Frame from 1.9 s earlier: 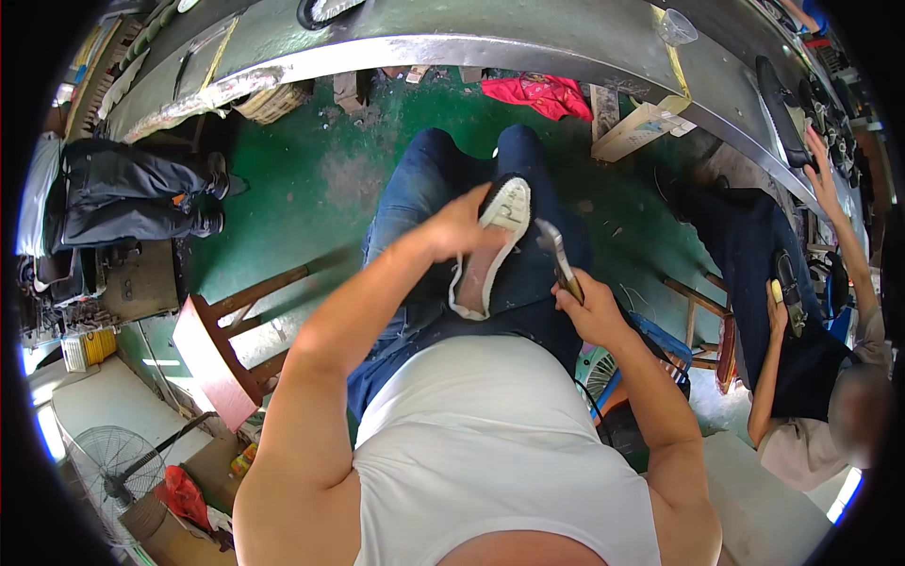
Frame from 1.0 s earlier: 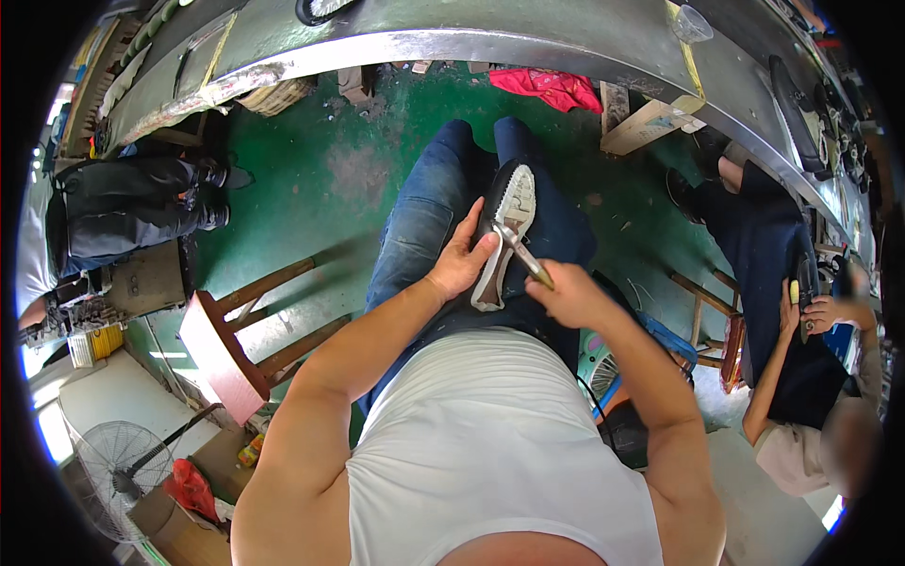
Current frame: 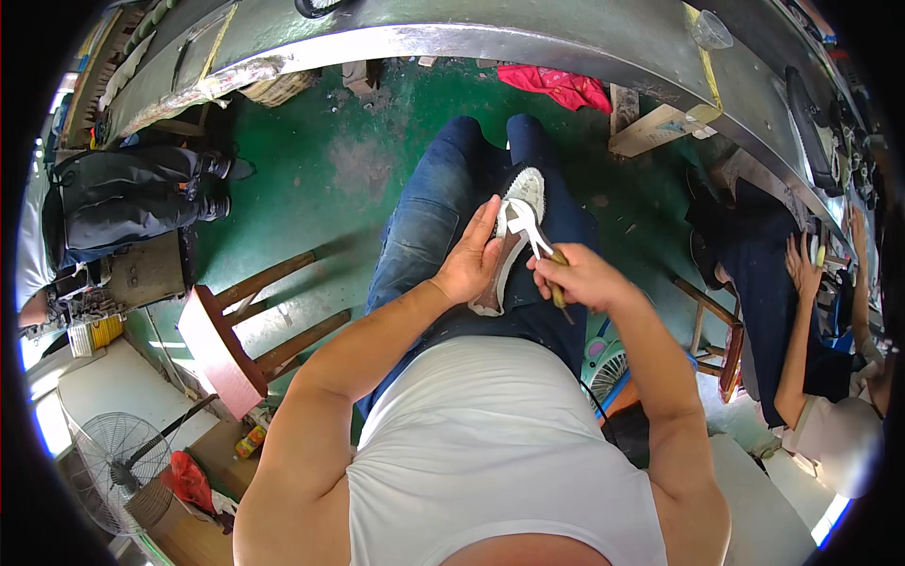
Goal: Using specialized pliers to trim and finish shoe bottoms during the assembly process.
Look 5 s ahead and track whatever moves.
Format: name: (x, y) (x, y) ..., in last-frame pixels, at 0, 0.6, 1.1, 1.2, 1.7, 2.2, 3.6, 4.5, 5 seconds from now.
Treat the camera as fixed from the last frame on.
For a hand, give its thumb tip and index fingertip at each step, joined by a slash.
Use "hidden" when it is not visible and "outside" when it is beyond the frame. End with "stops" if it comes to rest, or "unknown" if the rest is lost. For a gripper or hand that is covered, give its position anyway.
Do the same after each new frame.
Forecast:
metal lasting pliers: (536, 241) (533, 208) (531, 249) (531, 248) (724, 133) (745, 77) (752, 95) (749, 78) (751, 80)
black loafer with white lining: (509, 241) (507, 243) (510, 245) (509, 245) (491, 212) hidden outside stops
black loafer with white lining: (320, 6) (320, 6) (320, 6) (320, 6) (320, 6) (320, 6) (320, 6) (320, 6) outside
white loafer: hidden hidden hidden hidden hidden hidden outside (279, 16) (270, 15)
white loafer: hidden hidden hidden hidden hidden hidden outside (239, 7) (236, 23)
left hand: (497, 242)/(492, 196) (502, 247)/(517, 212) (498, 272)/(475, 212) (496, 284)/(478, 218) (464, 251)/(459, 190) outside outside outside outside
right hand: (535, 268)/(530, 270) (542, 228)/(556, 246) (536, 265)/(554, 265) (536, 269)/(554, 270) (712, 156)/(719, 148) (748, 91)/(762, 95) (756, 109)/(769, 113) (753, 93)/(768, 99) (753, 94)/(768, 99)

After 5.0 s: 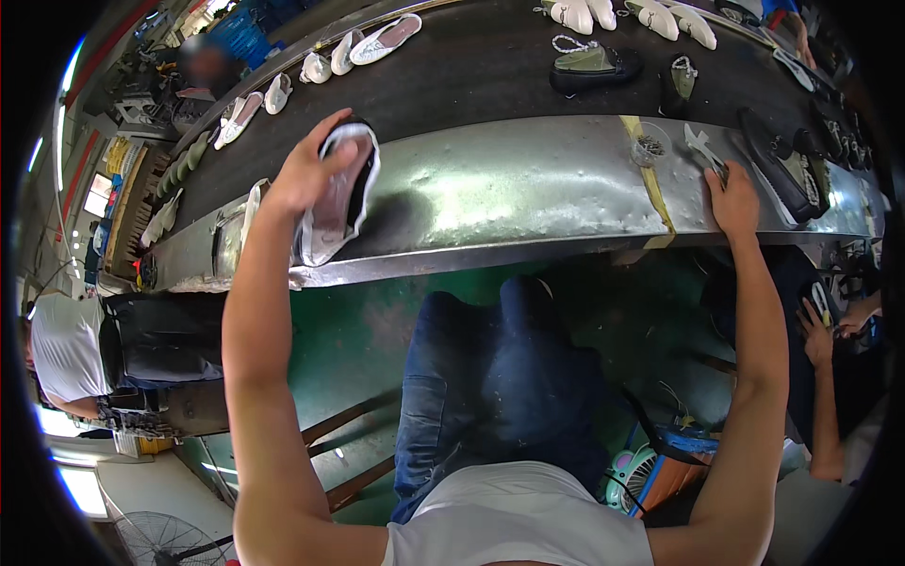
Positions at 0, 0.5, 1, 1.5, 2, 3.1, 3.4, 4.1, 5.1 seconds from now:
metal lasting pliers: (706, 154) (587, 373) (515, 408) (515, 389) (563, 414) (517, 387) (503, 379) (549, 397) (524, 420)
black loafer with white lining: (339, 191) (491, 393) (493, 397) (493, 394) (486, 410) (506, 420) (513, 399) (515, 390) (526, 377)
white loafer: (281, 255) (270, 304) stops
left hand: (358, 152)/(345, 119) (472, 380)/(463, 342) (473, 385)/(470, 351) (475, 377)/(476, 346) (489, 457)/(451, 412) (508, 452)/(473, 414) (504, 435)/(485, 391) (487, 411)/(501, 395) (480, 389)/(491, 381)
right hand: (711, 171)/(728, 163) (585, 405)/(582, 398) (512, 430)/(508, 427) (521, 411)/(526, 403) (542, 446)/(544, 428) (502, 418)/(506, 402) (503, 445)/(512, 383) (535, 417)/(543, 392) (546, 441)/(547, 426)

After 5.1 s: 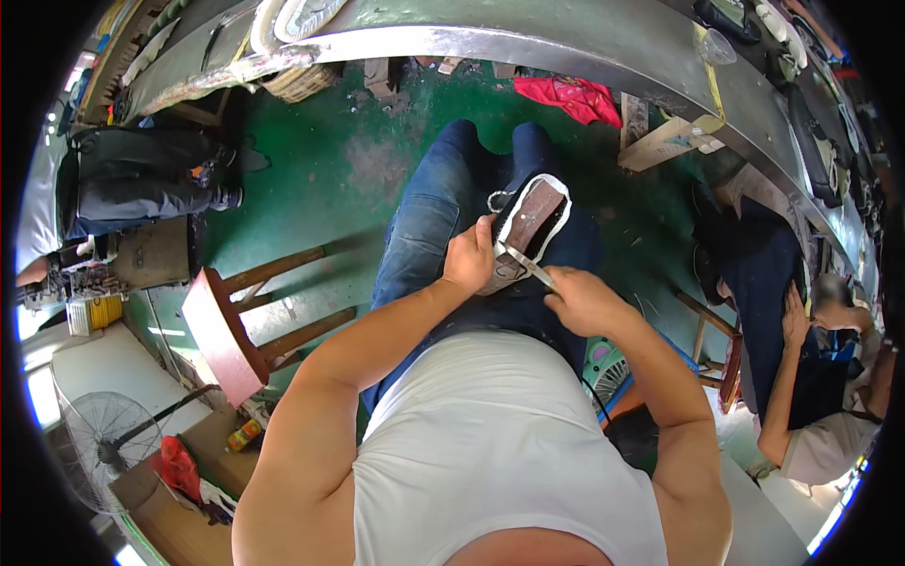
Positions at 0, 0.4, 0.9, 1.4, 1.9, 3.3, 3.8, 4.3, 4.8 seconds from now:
metal lasting pliers: (527, 265) (555, 250) (550, 221) (593, 262) (574, 258) (568, 237) (555, 216) (540, 279) (540, 293)
black loafer with white lining: (525, 231) (530, 235) (523, 234) (532, 221) (509, 246) (515, 246) (514, 247) (511, 247) (519, 242)
left hand: (484, 220)/(492, 219) (511, 246)/(526, 212) (498, 259)/(482, 223) (489, 245)/(493, 169) (510, 174)/(522, 197) (530, 214)/(515, 209) (528, 220)/(510, 214) (531, 221)/(518, 217) (520, 249)/(491, 204)
right hand: (548, 295)/(552, 278) (573, 278)/(579, 270) (554, 246)/(566, 248) (572, 290)/(574, 274) (579, 286)/(577, 270) (575, 262)/(569, 269) (557, 235)/(571, 251) (556, 301)/(567, 291) (556, 313)/(573, 309)

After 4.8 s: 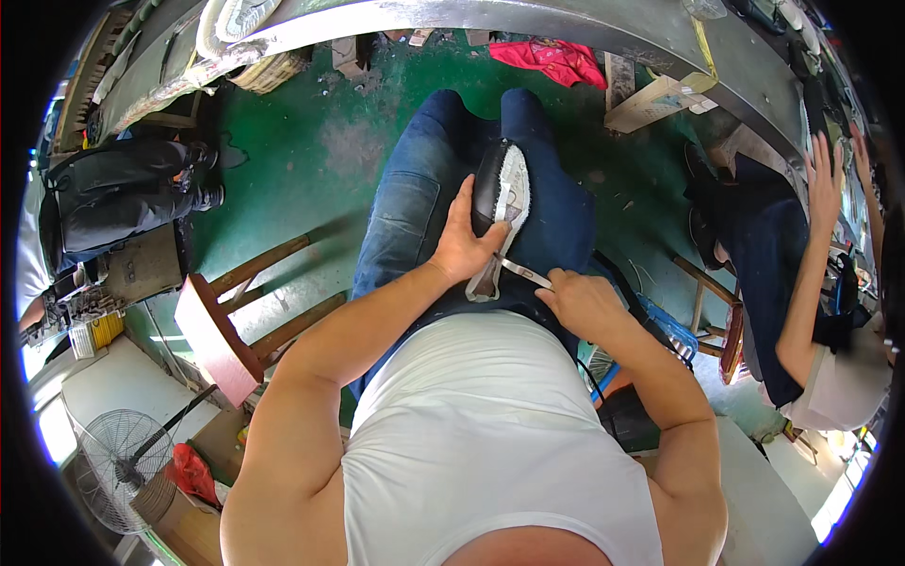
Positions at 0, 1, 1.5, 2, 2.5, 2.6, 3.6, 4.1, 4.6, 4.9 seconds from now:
metal lasting pliers: (523, 273) (745, 45) (736, 47) (737, 48) (748, 45) (705, 110) (502, 192) (525, 174) (538, 188) (549, 232)
black loafer with white lining: (499, 219) (460, 70) outside outside outside outside hidden hidden hidden hidden
white loafer: (247, 16) (247, 16) (247, 16) (258, 13) (413, 140) (463, 206) (471, 214) (480, 213) (494, 217) (493, 220)
left hand: (500, 227)/(467, 181) (419, 121)/(422, 66) outside outside (402, 89)/(396, 48) (468, 177)/(447, 122) (465, 170)/(466, 138) (480, 169)/(478, 138) (476, 236)/(486, 179) (485, 269)/(472, 200)
right hand: (541, 293)/(559, 287) (739, 67)/(751, 72) (732, 55)/(749, 66) (736, 58)/(754, 67) (739, 61)/(755, 65) (679, 124)/(680, 125) (507, 219)/(517, 217) (522, 218)/(526, 220) (522, 231)/(548, 204) (558, 265)/(567, 241)

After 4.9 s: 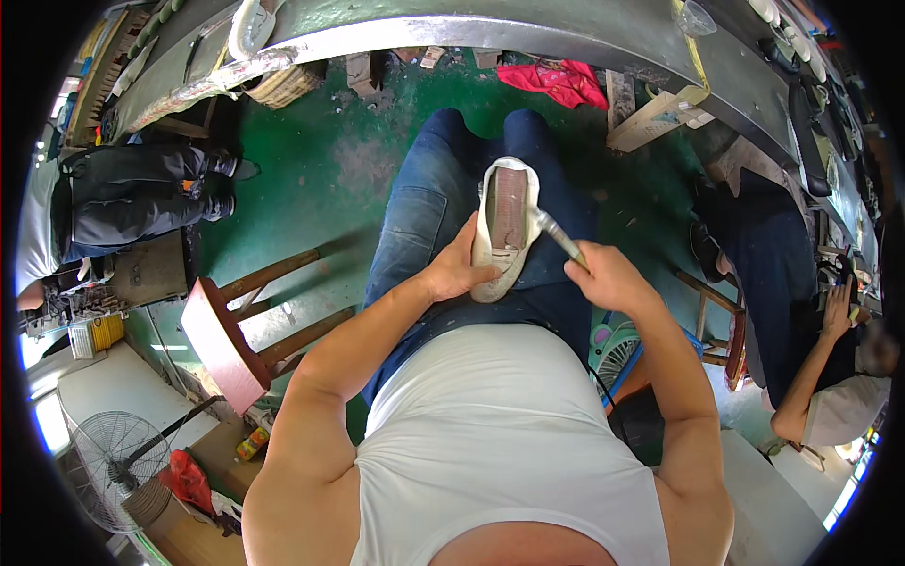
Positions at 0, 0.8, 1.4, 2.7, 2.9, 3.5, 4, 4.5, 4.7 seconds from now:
metal lasting pliers: (559, 238) (523, 216) (531, 199) (563, 253) (540, 256) (529, 247) (535, 244) (526, 196) (552, 198)
left hand: (498, 274)/(485, 210) (490, 222)/(482, 197) (503, 249)/(513, 213) (499, 252)/(493, 227) (499, 256)/(498, 250) (499, 229)/(485, 202) (496, 232)/(499, 194) (506, 241)/(481, 197) (498, 268)/(475, 213)
right hand: (568, 269)/(576, 247) (551, 243)/(558, 229) (544, 214)/(561, 220) (571, 287)/(571, 273) (560, 280)/(562, 258) (542, 276)/(549, 261) (534, 266)/(528, 271) (532, 225)/(544, 234) (557, 226)/(557, 239)

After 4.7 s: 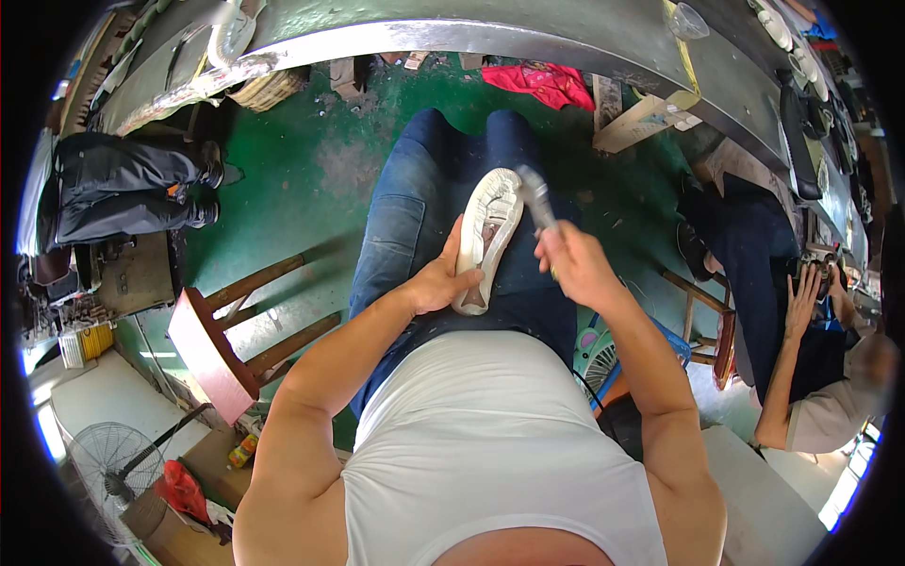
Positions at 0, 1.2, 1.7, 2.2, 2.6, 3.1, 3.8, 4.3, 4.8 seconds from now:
metal lasting pliers: (539, 205) (738, 79) (751, 101) (755, 108) (739, 80) (603, 156) (559, 179) (523, 235) (504, 221)
white loafer: (486, 241) outside outside outside outside hidden hidden hidden hidden
white loafer: hidden outside outside outside outside (479, 241) (492, 254) (476, 232) (469, 238)
left hand: (484, 276)/(461, 219) outside outside outside outside (463, 275)/(455, 219) (524, 221)/(517, 185) (473, 184)/(476, 152) (466, 192)/(473, 164)
right hand: (544, 234)/(544, 247) (741, 90)/(756, 97) (752, 113)/(764, 118) (753, 115)/(766, 120) (741, 93)/(756, 101) (589, 190)/(594, 179) (549, 206)/(547, 197) (531, 280)/(522, 269) (513, 255)/(514, 245)

